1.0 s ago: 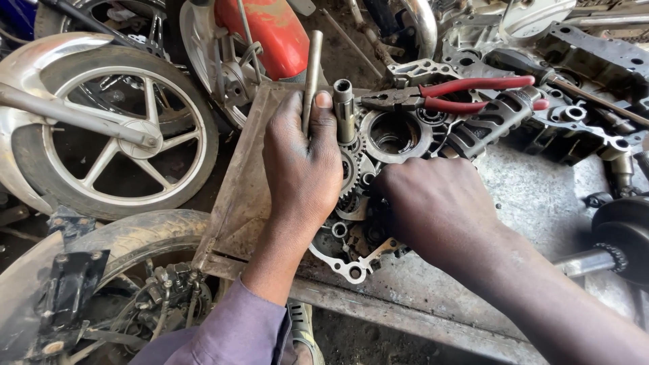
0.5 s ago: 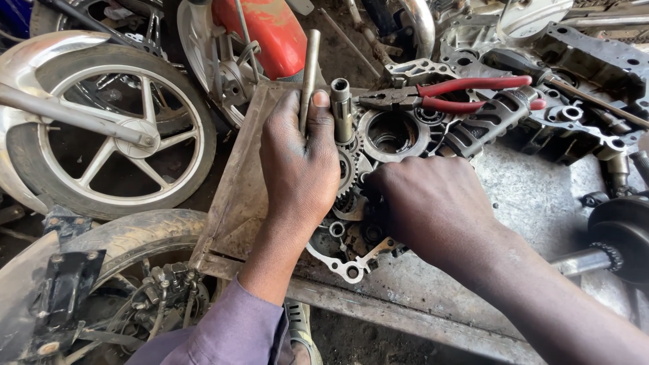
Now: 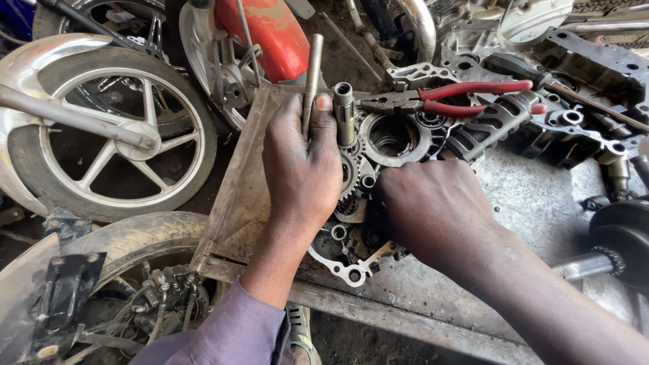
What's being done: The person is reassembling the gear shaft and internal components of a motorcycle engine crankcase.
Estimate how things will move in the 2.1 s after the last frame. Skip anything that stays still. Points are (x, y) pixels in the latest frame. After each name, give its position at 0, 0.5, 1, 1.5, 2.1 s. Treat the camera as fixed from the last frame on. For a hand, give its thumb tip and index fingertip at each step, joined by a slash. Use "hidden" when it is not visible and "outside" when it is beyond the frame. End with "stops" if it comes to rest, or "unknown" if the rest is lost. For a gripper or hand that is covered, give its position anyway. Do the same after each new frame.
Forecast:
right hand: (399, 199)/(408, 207) (377, 207)/(414, 213) (376, 209)/(413, 213) (388, 207)/(410, 213) (389, 195)/(377, 189)

